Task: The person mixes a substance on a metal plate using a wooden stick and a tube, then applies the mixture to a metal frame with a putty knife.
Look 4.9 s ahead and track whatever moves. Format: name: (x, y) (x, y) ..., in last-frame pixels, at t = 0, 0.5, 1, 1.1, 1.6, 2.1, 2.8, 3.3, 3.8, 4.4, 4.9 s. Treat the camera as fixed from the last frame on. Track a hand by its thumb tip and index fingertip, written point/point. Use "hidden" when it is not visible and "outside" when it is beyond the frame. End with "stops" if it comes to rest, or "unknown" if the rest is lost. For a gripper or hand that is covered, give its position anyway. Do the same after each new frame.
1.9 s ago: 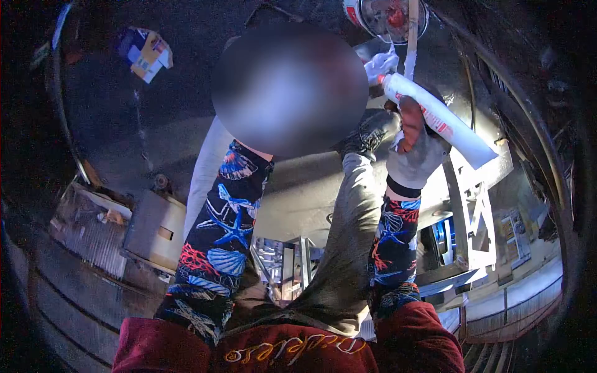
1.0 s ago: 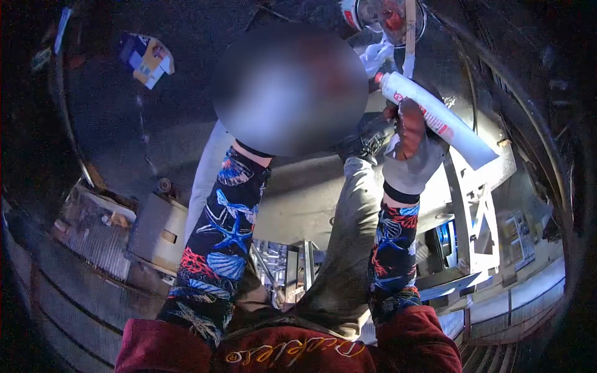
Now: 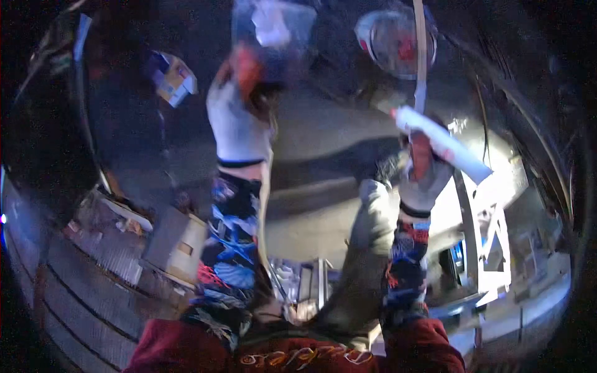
white hardener tube with red print: (442, 144) (436, 144) (435, 155) (442, 159) (442, 146) (445, 148) (448, 150) (447, 152) (448, 150) (447, 148) (446, 146)
metal plate with blob of putty: (273, 39) (286, 35) (328, 66) (317, 61) (361, 96) (374, 112) (369, 110) (369, 111) (366, 107) (368, 100) (367, 100)
left hand: (237, 76)/(246, 61) (256, 67)/(254, 54) (299, 84)/(294, 70) (288, 79)/(285, 65) (331, 107)/(334, 89) (353, 120)/(353, 103) (346, 119)/(351, 102) (345, 119)/(351, 102) (351, 116)/(349, 98) (345, 106)/(347, 94) (350, 107)/(349, 94)
right hand: (424, 138)/(422, 121) (418, 137)/(411, 120) (420, 143)/(426, 124) (417, 140)/(423, 124) (419, 137)/(423, 118) (435, 146)/(425, 124) (437, 142)/(426, 123) (441, 148)/(428, 124) (448, 151)/(429, 125) (445, 146)/(431, 122) (438, 141)/(433, 116)

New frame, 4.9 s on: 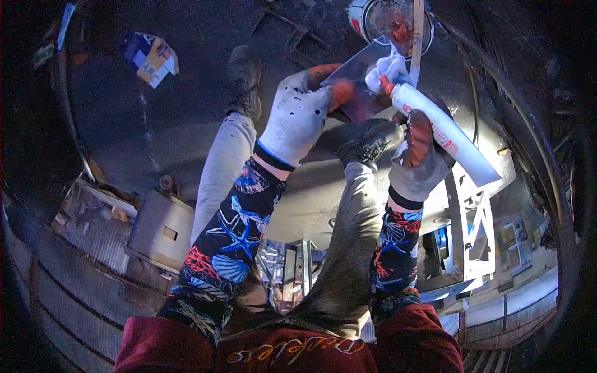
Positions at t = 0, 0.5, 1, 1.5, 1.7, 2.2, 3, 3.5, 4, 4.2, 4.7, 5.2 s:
white hardener tube with red print: (445, 132) (449, 128) (441, 125) (436, 130) (433, 134) (366, 134) (309, 137) (295, 118) (280, 107) (277, 103) (273, 99) (271, 100)
metal plate with blob of putty: (366, 80) (361, 77) (362, 76) (361, 71) (356, 68) (298, 31) (305, 48) (271, 34) (234, 45) (226, 42) (213, 41) (211, 42)
small black tube cap: hidden hidden hidden hidden hidden hidden hidden (344, 160) (330, 146) (332, 141) (332, 134) (329, 135)
left hand: (348, 87)/(346, 73) (339, 82)/(339, 69) (339, 82)/(339, 70) (335, 79)/(337, 67) (330, 74)/(331, 64) (272, 58)/(293, 45) (269, 56)/(277, 41) (240, 50)/(250, 38) (209, 46)/(229, 32) (200, 50)/(216, 37) (193, 54)/(210, 44) (189, 57)/(206, 42)
right hand: (438, 127)/(433, 101) (452, 129)/(434, 105) (432, 121)/(413, 108) (448, 133)/(429, 103) (437, 132)/(430, 100) (388, 143)/(364, 140) (319, 160)/(322, 156) (363, 137)/(345, 116) (339, 147)/(334, 120) (337, 146)/(347, 115) (327, 148)/(352, 113) (324, 149)/(347, 111)

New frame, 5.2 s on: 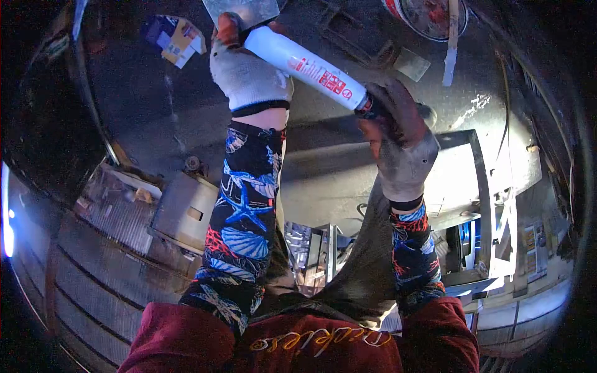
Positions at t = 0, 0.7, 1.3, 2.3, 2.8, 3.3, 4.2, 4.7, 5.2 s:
white hardener tube with red print: (306, 68) (312, 70) (314, 68) (383, 47) stops
metal plate with blob of putty: (241, 10) (251, 9) outside outside outside (346, 6) hidden (434, 367) (411, 354)
flat metal putty spreader: (411, 64) (411, 64) (411, 64) (411, 64) (422, 80) (431, 96) hidden outside outside
small black tube cap: (368, 104) (373, 108) (368, 108) (405, 324) outside stops
left hand: (218, 24)/(236, 11) (221, 20)/(243, 8) (228, 20)/(247, 8) (260, 14)/(272, 5) (285, 15)/(297, 7) (318, 24)/(324, 15) unknown
right hand: (363, 120)/(387, 80) (398, 111)/(390, 83) (370, 110)/(374, 86) (380, 68)/(385, 74) (405, 62)/(409, 49) (435, 101)/(435, 95) unknown

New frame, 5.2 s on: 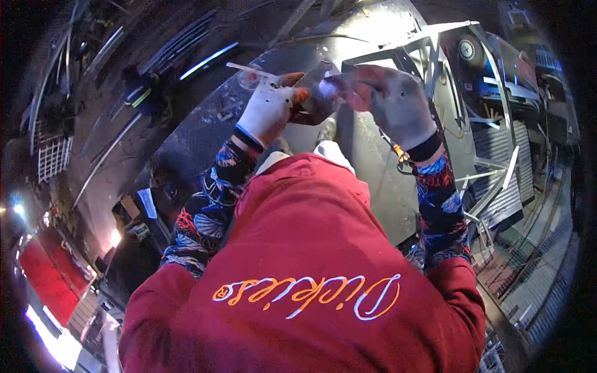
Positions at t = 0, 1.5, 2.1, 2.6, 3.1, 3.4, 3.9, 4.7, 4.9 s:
metal plate with blob of putty: (319, 93) (334, 66) (336, 79) (336, 78) (335, 82) (335, 82) (328, 82) (326, 70) (322, 71)
flat metal putty spreader: (349, 88) (385, 75) (345, 50) (324, 45) (319, 48) (329, 44) (316, 43) (309, 33) (291, 36)
left hand: (306, 91)/(308, 79) (314, 73)/(317, 58) (313, 71)/(322, 62) (312, 75)/(319, 66) (313, 79)/(319, 65) (312, 78)/(319, 66) (307, 80)/(315, 69) (302, 75)/(309, 62) (304, 76)/(307, 66)
right hand: (361, 90)/(358, 78) (407, 80)/(406, 73) (384, 80)/(368, 63) (379, 87)/(357, 68) (382, 88)/(360, 68) (385, 82)/(368, 62) (369, 81)/(358, 64) (362, 66)/(353, 55) (357, 70)/(349, 54)

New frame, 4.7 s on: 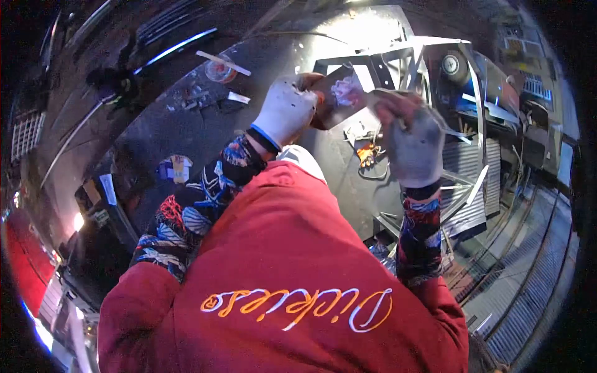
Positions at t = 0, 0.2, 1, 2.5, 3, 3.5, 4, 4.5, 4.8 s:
metal plate with blob of putty: (340, 95) (335, 95) (337, 97) (330, 87) (327, 85) (305, 96) (313, 101) (303, 79) (319, 73)
flat metal putty spreader: (371, 98) (361, 98) (368, 95) (371, 105) (336, 107) (361, 110) (349, 115) (387, 118) (353, 111)
left hand: (319, 96)/(324, 83) (320, 98)/(321, 86) (321, 98)/(324, 87) (322, 90)/(326, 79) (327, 95)/(335, 85) (287, 89)/(294, 81) (296, 84)/(304, 84) (277, 72)/(284, 61) (297, 86)/(297, 62)
right hand: (381, 110)/(375, 99) (376, 113)/(375, 100) (375, 107)/(368, 97) (380, 99)/(379, 99) (353, 112)/(347, 106) (383, 125)/(377, 114) (361, 144)/(348, 132) (403, 135)/(394, 125) (384, 132)/(364, 115)

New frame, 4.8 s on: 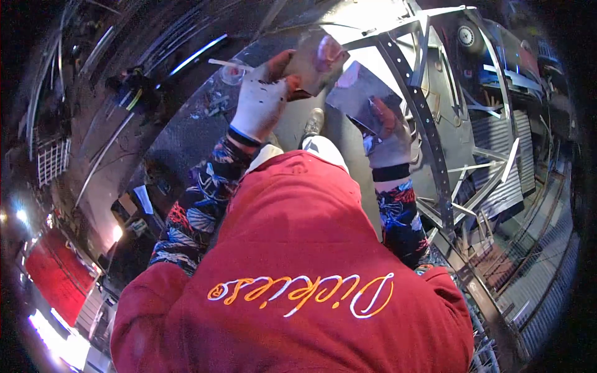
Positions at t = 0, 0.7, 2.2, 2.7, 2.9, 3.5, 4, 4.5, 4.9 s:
metal plate with blob of putty: (316, 62) (325, 78) (309, 83) (305, 97) (303, 103) (289, 79) (298, 96) (310, 80) (339, 69)
flat metal putty spreader: (362, 95) (346, 94) (383, 86) (341, 96) (325, 99) (340, 85) (332, 86) (337, 82) (376, 66)
left hand: (296, 80)/(293, 56) (306, 100)/(320, 78) (286, 78)/(290, 67) (287, 87)/(293, 73) (286, 89)/(294, 76) (277, 81)/(280, 68) (281, 90)/(285, 76) (286, 80)/(292, 76) (331, 66)/(332, 60)
right hand: (396, 113)/(374, 98) (359, 103)/(347, 94) (395, 108)/(392, 95) (358, 99)/(346, 85) (352, 103)/(333, 89) (347, 89)/(348, 88) (341, 90)/(341, 82) (368, 98)/(345, 82) (398, 74)/(394, 69)

